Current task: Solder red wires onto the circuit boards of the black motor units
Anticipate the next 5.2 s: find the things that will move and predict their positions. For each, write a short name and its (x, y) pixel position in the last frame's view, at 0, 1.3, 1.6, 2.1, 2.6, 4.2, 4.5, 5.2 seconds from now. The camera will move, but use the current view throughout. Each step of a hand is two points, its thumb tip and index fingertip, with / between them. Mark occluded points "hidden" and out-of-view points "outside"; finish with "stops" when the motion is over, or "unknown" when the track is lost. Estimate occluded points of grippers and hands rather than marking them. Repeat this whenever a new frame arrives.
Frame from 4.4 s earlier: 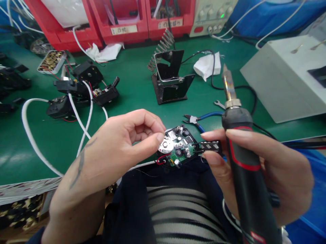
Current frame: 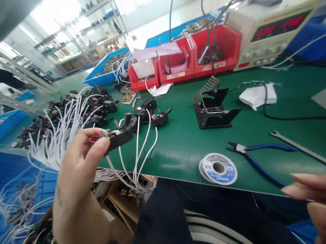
black and red soldering iron: hidden hidden outside (300, 200) (309, 201) (285, 193) (281, 192) (292, 199)
black motor unit with circuit board: (117, 136) (103, 120) (106, 127) stops
black motor unit with circuit board: (130, 126) (130, 126) (209, 161) (217, 171) (221, 173) (222, 174) (221, 175) (224, 171)
left hand: (104, 133)/(96, 135) (110, 122)/(99, 119) (187, 159)/(192, 158) (216, 184)/(209, 175) (218, 185)/(221, 181) (217, 207)/(210, 191) (221, 193)/(210, 192) (222, 180)/(227, 185)

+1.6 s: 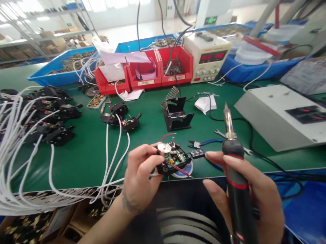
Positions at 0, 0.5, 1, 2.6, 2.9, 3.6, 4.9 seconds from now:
black and red soldering iron: (236, 173) (223, 175) (226, 175) (213, 173) (211, 173) (216, 176) (204, 181)
black motor unit with circuit board: (173, 158) (179, 165) (182, 167) (182, 168) (181, 168) (183, 164) (181, 165)
left hand: (154, 160)/(156, 158) (178, 177)/(172, 170) (179, 177)/(180, 173) (177, 196)/(171, 184) (181, 184)/(172, 185) (180, 172)/(183, 176) (172, 166)/(175, 174)
right hand: (204, 175)/(219, 156) (196, 173)/(207, 157) (198, 176)/(208, 162) (196, 183)/(194, 166) (197, 182)/(193, 166) (196, 190)/(198, 183) (191, 183)/(188, 175)

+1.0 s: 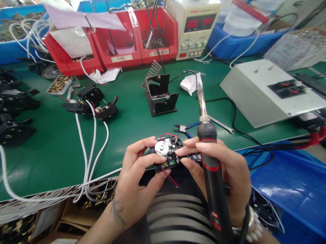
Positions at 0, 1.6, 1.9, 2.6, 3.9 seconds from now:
black and red soldering iron: (210, 157) (197, 157) (194, 158) (200, 161) (187, 167)
left hand: (163, 165)/(163, 161) (160, 185)/(153, 174) (165, 171)/(155, 174) (163, 160)/(165, 164) (154, 154)/(156, 162)
right hand: (183, 161)/(192, 146) (179, 170)/(175, 153) (180, 169)/(174, 153) (179, 177)/(179, 172) (174, 171)/(169, 163)

